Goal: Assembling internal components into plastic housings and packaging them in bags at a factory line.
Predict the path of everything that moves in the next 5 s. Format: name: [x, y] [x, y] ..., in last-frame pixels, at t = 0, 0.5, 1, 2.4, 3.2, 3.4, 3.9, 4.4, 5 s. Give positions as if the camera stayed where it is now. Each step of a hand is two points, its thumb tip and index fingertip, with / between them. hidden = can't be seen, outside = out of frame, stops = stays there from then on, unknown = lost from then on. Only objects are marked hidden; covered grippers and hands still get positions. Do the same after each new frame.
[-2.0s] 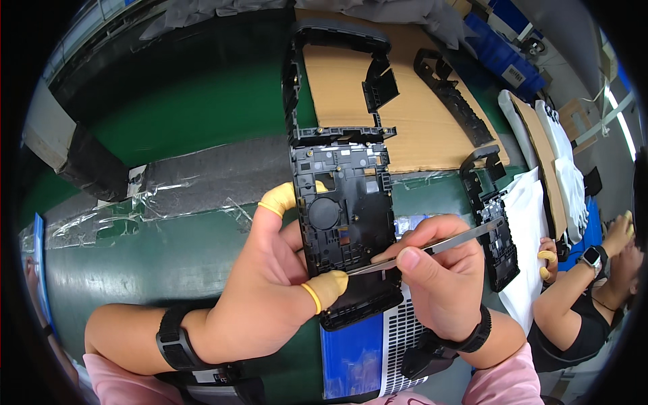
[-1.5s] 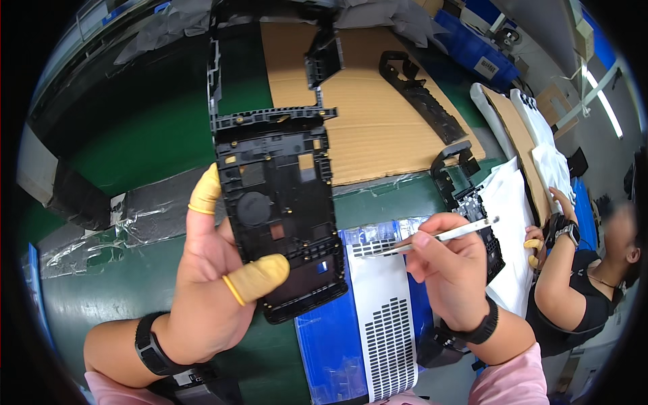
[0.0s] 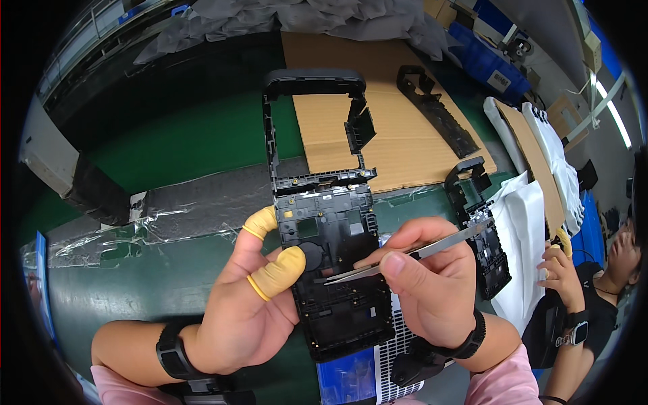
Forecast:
black plastic housing: [326, 218] [328, 223] [330, 223] [210, 71] [210, 71] [210, 71] [210, 71] [210, 71] hidden
black plastic housing: [437, 113] [437, 113] [437, 113] [437, 113] [431, 110] [397, 88] [301, 230] [316, 224] [347, 229]
metal tweezers: [407, 257] [409, 262] [409, 262] [542, 314] [539, 306] [521, 302] [457, 283] [460, 286] [477, 280]
left hand: [295, 249]/[300, 204] [299, 261]/[301, 207] [299, 261]/[301, 209] [389, 150]/[401, 120] [423, 117]/[425, 117] [365, 90]/[372, 91] [263, 254]/[258, 190] [291, 271]/[292, 209] [317, 253]/[328, 207]
right hand: [393, 266]/[394, 237] [390, 272]/[392, 246] [384, 267]/[389, 247] [534, 315]/[530, 294] [531, 308]/[530, 295] [510, 302]/[503, 292] [434, 287]/[437, 275] [442, 287]/[445, 278] [469, 280]/[471, 264]

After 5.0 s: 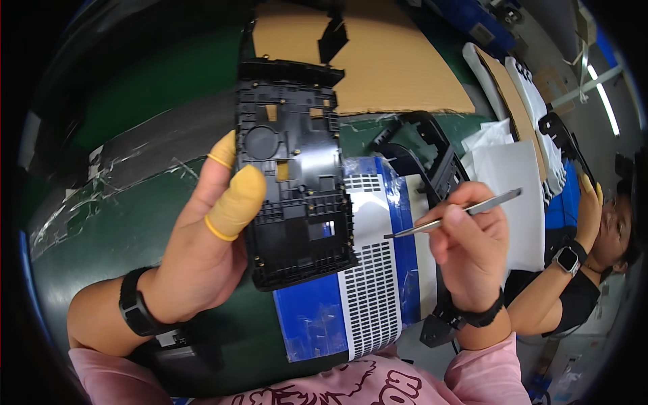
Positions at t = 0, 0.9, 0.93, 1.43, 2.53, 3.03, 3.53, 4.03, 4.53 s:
black plastic housing: [292, 142] [263, 143] [262, 145] [261, 146] [213, 111] [228, 115] [233, 118] [234, 124] [236, 125]
metal tweezers: [456, 214] [382, 202] [382, 203] [383, 202] [414, 170] [420, 168] [421, 169] [425, 171] [418, 171]
left hand: [245, 161]/[274, 124] [268, 197]/[274, 143] [267, 198]/[274, 142] [273, 209]/[271, 143] [160, 97]/[202, 84] [163, 110]/[214, 93] [175, 115]/[223, 95] [185, 122]/[225, 102] [186, 126]/[226, 105]
right hand: [447, 213]/[448, 195] [369, 206]/[374, 179] [368, 207]/[372, 180] [362, 208]/[364, 181] [392, 167]/[396, 157] [393, 165]/[397, 158] [395, 165]/[398, 159] [403, 167]/[406, 157] [396, 166]/[397, 159]

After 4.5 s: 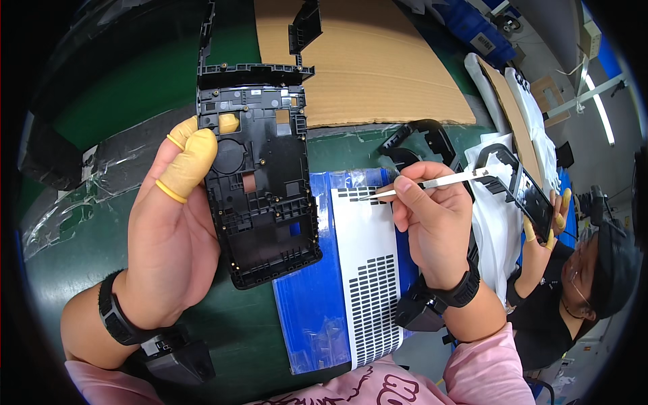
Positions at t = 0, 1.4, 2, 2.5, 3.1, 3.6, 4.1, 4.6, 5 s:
black plastic housing: [257, 142] hidden [276, 171] [274, 168] [272, 165] [201, 35] [110, 62] stops
metal tweezers: [425, 185] [386, 201] [384, 202] [382, 203] [391, 194] [423, 182] [356, 196] stops
right hand: [404, 180]/[405, 172] [369, 206]/[373, 172] [371, 191]/[369, 169] [367, 205]/[369, 172] [389, 184]/[384, 156] [408, 207]/[408, 170] unknown

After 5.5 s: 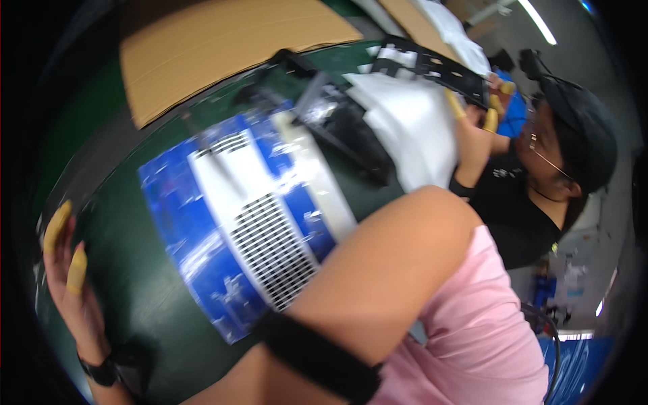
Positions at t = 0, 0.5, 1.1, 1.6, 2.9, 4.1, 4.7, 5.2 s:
left hand: [73, 254]/[57, 215] [89, 258]/[69, 217] [97, 252]/[78, 218] [97, 248]/[82, 220] [97, 249]/[84, 227] [50, 134]/[69, 71] unknown

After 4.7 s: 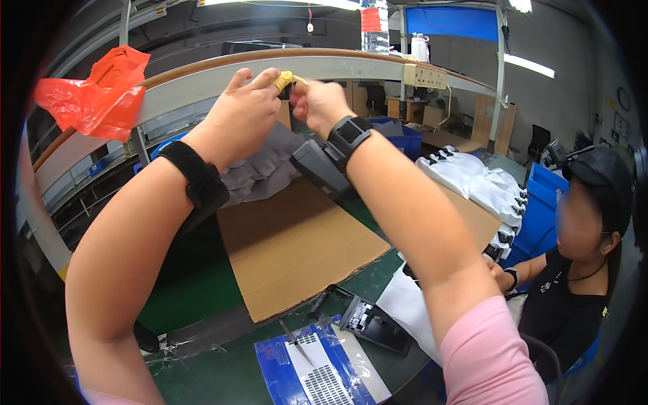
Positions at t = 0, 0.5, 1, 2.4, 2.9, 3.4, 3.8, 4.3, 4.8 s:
black plastic housing: [362, 318] [362, 318] [376, 323] [239, 313] [242, 323] [248, 328] [245, 332] [249, 334] [251, 336]
long yellowish tape strip: [297, 79] [292, 93] stops
small yellowish tape piece: hidden [315, 136] [418, 343] [227, 303] [234, 332] [243, 359] [245, 361] stops
left hand: [255, 120]/[265, 107] [249, 228]/[257, 211] [366, 340]/[378, 320] [206, 319]/[204, 309] [212, 323]/[209, 313] [221, 328]/[217, 320] [226, 330]/[224, 322] [228, 332]/[229, 324] [231, 334]/[232, 326]
right hand: [299, 91]/[297, 93] [337, 136]/[321, 141] [436, 351]/[416, 333] [243, 353]/[230, 303] [236, 357]/[239, 347] [249, 356]/[247, 353] [255, 357]/[251, 351] [255, 358]/[255, 352] [259, 355]/[262, 352]

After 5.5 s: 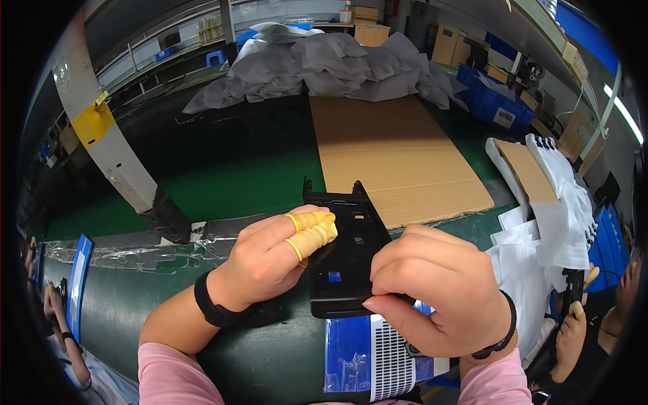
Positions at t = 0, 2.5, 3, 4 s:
black plastic housing: [346, 251] [538, 276] [576, 323] [501, 298]
small yellowish tape piece: [366, 304] [472, 366] [522, 385] [451, 381]
white foam bag: hidden [475, 233] [455, 210] [386, 100]
left hand: [313, 241]/[329, 229] [411, 232]/[434, 198] [452, 264]/[450, 221] [251, 161]/[251, 147]
right hand: [379, 300]/[391, 293] [498, 347]/[509, 306] [554, 371]/[555, 338] [488, 356]/[491, 325]

